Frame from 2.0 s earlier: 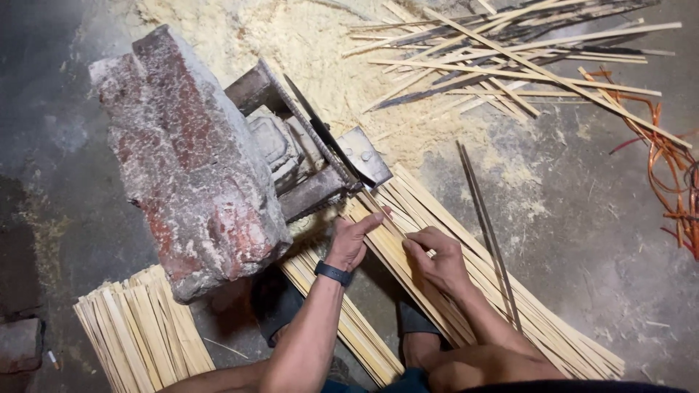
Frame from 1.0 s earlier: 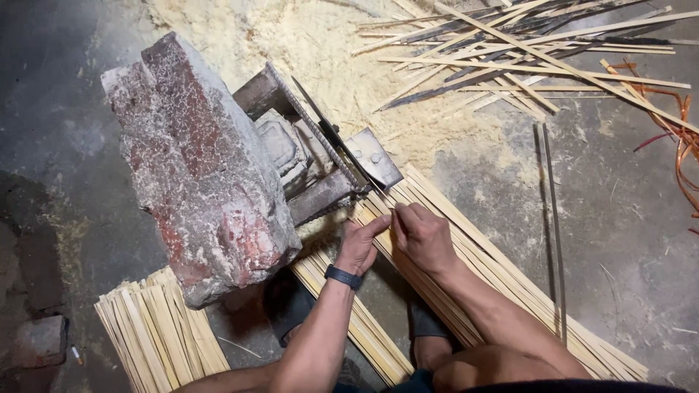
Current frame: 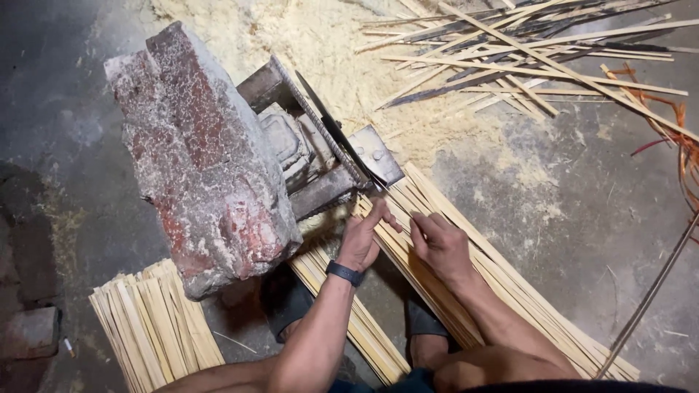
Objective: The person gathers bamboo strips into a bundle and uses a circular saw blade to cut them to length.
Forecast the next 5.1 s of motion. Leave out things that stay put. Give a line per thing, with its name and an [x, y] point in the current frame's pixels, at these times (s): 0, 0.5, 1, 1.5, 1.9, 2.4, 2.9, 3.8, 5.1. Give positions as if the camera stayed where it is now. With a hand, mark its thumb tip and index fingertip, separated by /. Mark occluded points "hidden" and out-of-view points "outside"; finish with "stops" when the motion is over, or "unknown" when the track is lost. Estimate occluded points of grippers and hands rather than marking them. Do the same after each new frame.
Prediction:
left hand: [381, 203]/[388, 205] [392, 216]/[389, 205] [388, 223]/[390, 208] [389, 223]/[388, 208] [386, 220]/[380, 206] [391, 216]/[388, 204] [384, 214]/[385, 209] [388, 214]/[385, 207] [393, 224]/[386, 212]
right hand: [413, 223]/[412, 216] [425, 232]/[424, 221] [414, 224]/[417, 224] [412, 221]/[415, 222] [400, 210]/[404, 215] [414, 238]/[415, 234] [400, 211]/[402, 212] [420, 229]/[418, 221] [443, 121]/[454, 95]

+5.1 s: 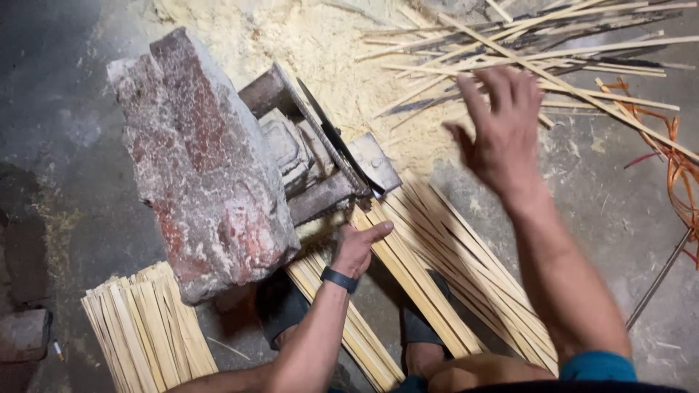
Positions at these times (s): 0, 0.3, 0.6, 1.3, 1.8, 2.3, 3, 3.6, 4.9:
thin bamboo strip: hidden [456, 288] [487, 284] [492, 281] hidden hidden hidden hidden hidden
thin bamboo strip: hidden hidden hidden hidden [455, 279] [471, 268] hidden hidden hidden
right hand: [441, 125]/[452, 100] [404, 243]/[408, 239] [411, 228]/[409, 225] [415, 236]/[417, 229] [412, 244]/[409, 236] [418, 232]/[416, 224] [457, 214]/[443, 209] [415, 216]/[416, 202] [402, 231]/[400, 220]

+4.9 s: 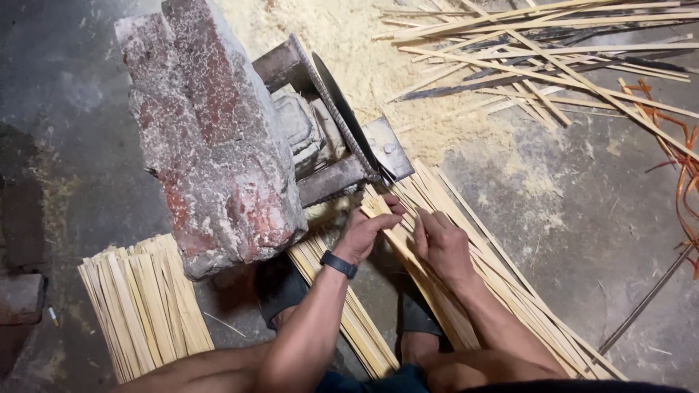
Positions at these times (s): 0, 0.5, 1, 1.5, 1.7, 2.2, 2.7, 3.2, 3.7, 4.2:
thin bamboo strip: hidden hidden hidden [455, 266] [467, 273] hidden hidden hidden hidden hidden
left hand: [394, 214]/[393, 205] [394, 211]/[396, 200] [391, 222]/[393, 201] [392, 210]/[386, 198] [394, 208]/[388, 197] [392, 215]/[392, 200] [396, 207]/[380, 184] [390, 208]/[385, 197] [394, 208]/[391, 199] [395, 210]/[392, 203]
right hand: [416, 222]/[414, 211] [417, 220]/[418, 211] [426, 233]/[424, 229] [414, 212]/[414, 205] [427, 235]/[429, 225] [398, 200]/[398, 194] [416, 236]/[419, 230] [401, 201]/[400, 197] [418, 229]/[419, 223] [415, 217]/[416, 211]

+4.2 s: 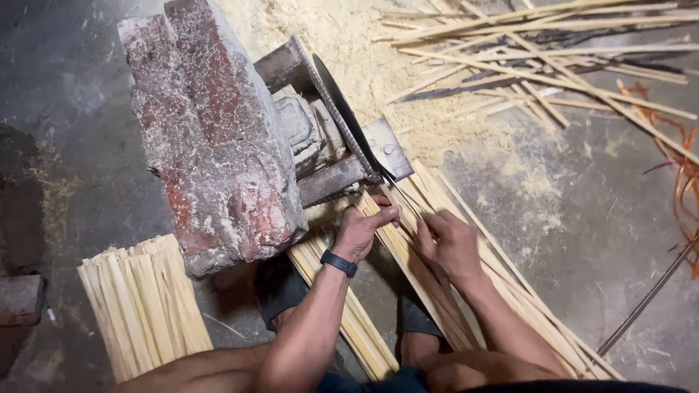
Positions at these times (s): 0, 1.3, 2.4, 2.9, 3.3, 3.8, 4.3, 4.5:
thin bamboo strip: hidden hidden [454, 271] [467, 276] hidden hidden hidden hidden
thin bamboo strip: hidden hidden hidden hidden hidden [437, 278] [454, 275] [454, 272]
right hand: [416, 219]/[416, 213] [421, 227]/[419, 225] [395, 204]/[394, 201] [417, 231]/[418, 224] [406, 212]/[404, 211] [414, 240]/[415, 233] [416, 231]/[416, 222] [400, 207]/[400, 202]

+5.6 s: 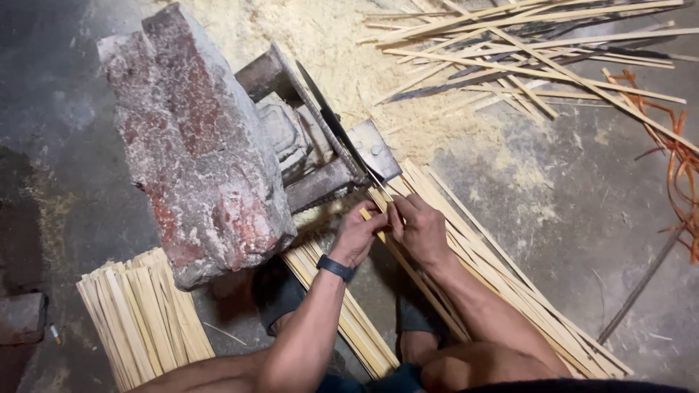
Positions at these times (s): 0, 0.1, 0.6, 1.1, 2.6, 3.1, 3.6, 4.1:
thin bamboo strip: [446, 267] [445, 270] [465, 280] hidden hidden hidden hidden hidden
thin bamboo strip: hidden hidden hidden hidden hidden hidden [430, 282] [450, 272]
left hand: [388, 220]/[388, 210] [387, 216]/[385, 208] [393, 212]/[390, 205] [389, 213]/[386, 206] [386, 233]/[390, 221] [395, 215]/[394, 207] [391, 232]/[397, 225] [390, 208]/[393, 203]
right hand: [390, 208]/[391, 202] [388, 207]/[390, 202] [418, 235]/[418, 227] [417, 222]/[416, 214] [398, 207]/[397, 205] [415, 238]/[417, 232] [396, 210]/[397, 208] [403, 219]/[405, 220]

